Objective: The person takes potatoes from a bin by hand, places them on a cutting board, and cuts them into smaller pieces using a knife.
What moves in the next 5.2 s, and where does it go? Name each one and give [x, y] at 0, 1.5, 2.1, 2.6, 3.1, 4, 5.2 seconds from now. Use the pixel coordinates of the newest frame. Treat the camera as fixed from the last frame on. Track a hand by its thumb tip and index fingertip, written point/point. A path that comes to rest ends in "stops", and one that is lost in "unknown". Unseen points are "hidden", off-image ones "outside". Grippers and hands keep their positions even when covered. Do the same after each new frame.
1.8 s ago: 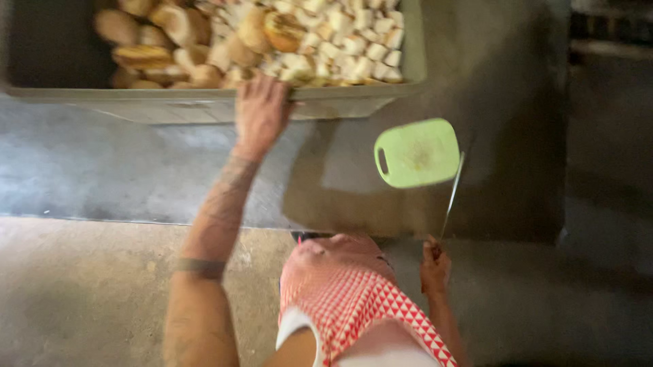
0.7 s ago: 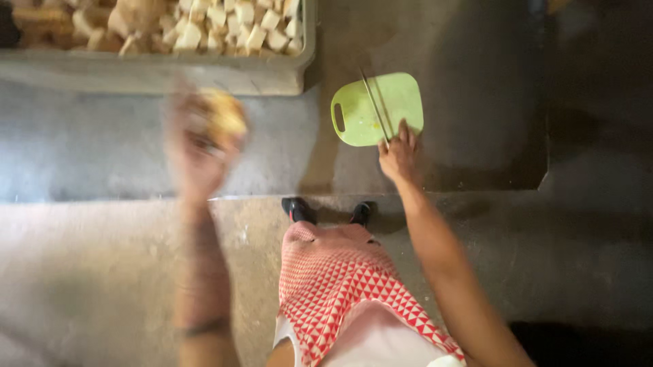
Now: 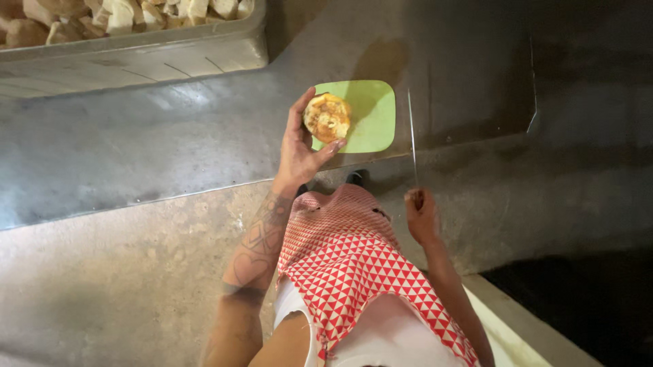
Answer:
long knife with wooden handle: [414, 150] [367, 133] [362, 140] [351, 143] [359, 146] [341, 115] [362, 136]
golden-orange potato: [328, 118] [340, 90] [344, 96] [343, 98] [346, 102] [351, 104] [336, 103]
left hand: [344, 146]/[312, 93] [336, 109]/[329, 77] [339, 110]/[341, 89] [328, 110]/[337, 87] [337, 112]/[333, 95] [336, 110]/[358, 95] [334, 119]/[334, 85]
right hand: [408, 196]/[410, 198] [383, 179]/[386, 169] [372, 187]/[377, 183] [354, 178]/[362, 171] [369, 199]/[374, 199] [345, 158]/[353, 157] [374, 189]/[381, 184]

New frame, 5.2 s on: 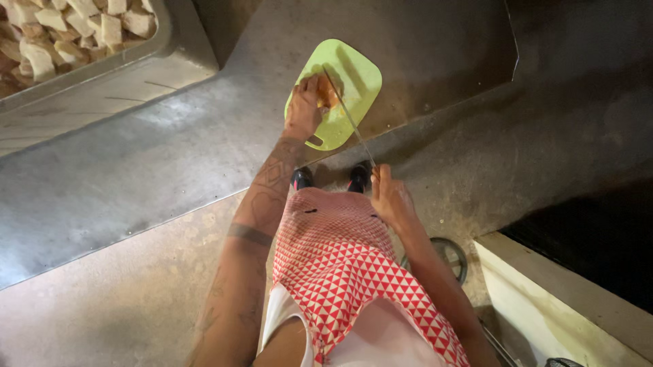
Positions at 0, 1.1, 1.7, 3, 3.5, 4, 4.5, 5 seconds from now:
long knife with wooden handle: [353, 124] [352, 134] [353, 142] [343, 139] [340, 128] [347, 142] [335, 126] [347, 147]
left hand: [324, 110]/[317, 75] [320, 107]/[310, 80] [319, 111]/[315, 88] [312, 106]/[311, 82] [315, 102]/[314, 76] [316, 102]/[311, 80] [321, 106]/[315, 90] [317, 105]/[315, 84]
right hand: [373, 178]/[380, 171] [375, 188]/[383, 187] [374, 190]/[380, 187] [357, 177]/[362, 172] [356, 181]/[361, 170] [365, 186]/[374, 183] [348, 160]/[356, 156] [362, 195]/[368, 193]

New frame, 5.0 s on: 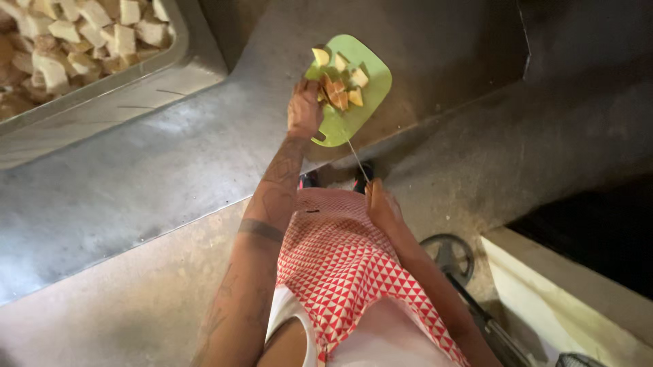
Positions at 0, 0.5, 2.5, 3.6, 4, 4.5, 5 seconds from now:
long knife with wooden handle: [350, 144] [412, 185] [451, 100] [438, 95] [396, 109] [379, 92] [380, 100]
left hand: [320, 102]/[317, 82] [362, 114]/[331, 53] unknown
right hand: [366, 192]/[372, 189] [412, 224]/[416, 220] [458, 157]/[461, 156] [460, 153]/[462, 148] [426, 153]/[428, 143] [406, 140]/[411, 137] [402, 141]/[406, 138]

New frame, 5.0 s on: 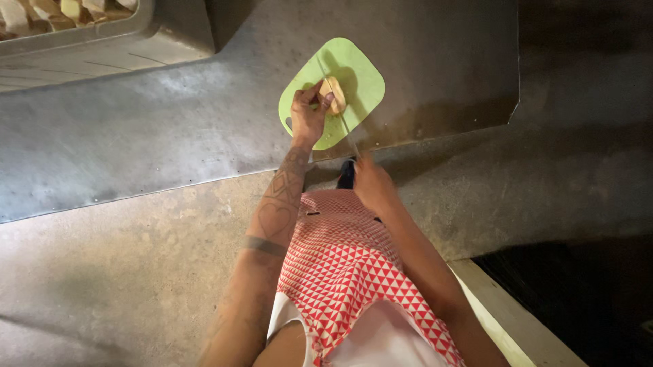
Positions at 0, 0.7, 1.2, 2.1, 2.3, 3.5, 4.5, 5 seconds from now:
long knife with wooden handle: [345, 124] [352, 153] [364, 151] [354, 144] [344, 126] [358, 148] [348, 140] [355, 144]
small tan potato: [332, 96] [320, 96] [324, 100] [335, 109] [335, 109] [327, 95] stops
left hand: [331, 97]/[321, 82] [312, 99]/[321, 78] [309, 88]/[295, 75] [333, 104]/[339, 103] [331, 104]/[337, 105] [324, 112]/[317, 91] [319, 109]/[315, 95] [315, 113]/[314, 85]
right hand: [359, 168]/[365, 166] [377, 202]/[383, 200] [383, 203]/[389, 197] [369, 186]/[377, 183] [356, 167]/[363, 165] [375, 188]/[381, 183] [366, 185]/[374, 181] [381, 203]/[388, 199]

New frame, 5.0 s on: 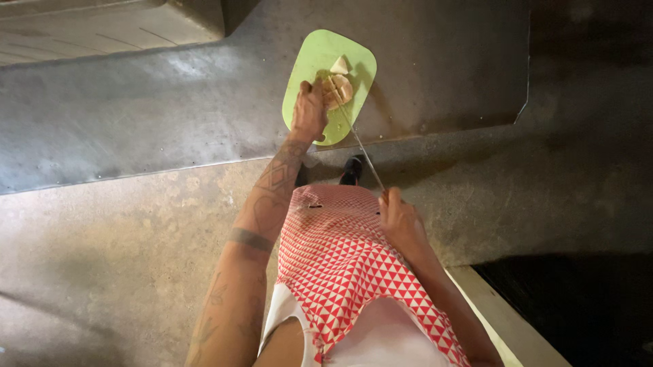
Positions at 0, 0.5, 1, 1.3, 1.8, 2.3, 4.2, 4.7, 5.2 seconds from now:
long knife with wooden handle: [359, 141] [341, 110] [346, 134] [349, 142] [409, 143] [432, 141] [395, 118] [426, 140] [407, 138]
round pale tan potato: hidden hidden hidden hidden hidden hidden hidden [269, 72] [340, 96]
left hand: [319, 109]/[320, 80] [324, 108]/[324, 99] [321, 112]/[320, 99] [321, 107]/[316, 91] [350, 103]/[338, 59] [344, 93]/[336, 70] unknown
right hand: [383, 200]/[390, 196] [358, 154]/[366, 154] [361, 177]/[369, 174] [367, 188]/[375, 185] [409, 199]/[414, 199] [422, 195]/[427, 196] [386, 172]/[387, 170] [418, 195]/[419, 186] [427, 198]/[429, 185]

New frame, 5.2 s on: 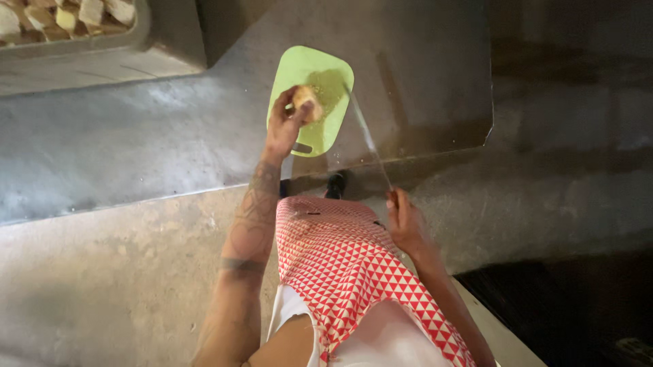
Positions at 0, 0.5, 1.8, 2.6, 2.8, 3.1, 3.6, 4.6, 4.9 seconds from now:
long knife with wooden handle: [370, 145] [344, 141] [350, 153] [340, 140] [323, 110] [339, 138] [342, 154] [352, 129] [351, 130]
round pale tan potato: [306, 104] [307, 106] [311, 110] [312, 110] [312, 107] [312, 106] [309, 109] [326, 90] [327, 87]
left hand: [309, 103]/[300, 84] [296, 97]/[295, 90] [307, 103]/[299, 95] [311, 103]/[307, 97] [311, 106]/[308, 92] [309, 105]/[303, 91] [305, 117]/[298, 96] [325, 93]/[316, 75] [326, 88]/[317, 73]
right hand: [390, 201]/[392, 189] [370, 193]/[372, 182] [375, 197]/[380, 188] [358, 181]/[362, 175] [342, 147]/[345, 142] [356, 177]/[361, 174] [362, 193]/[368, 190] [371, 178]/[375, 173] [371, 180]/[376, 177]

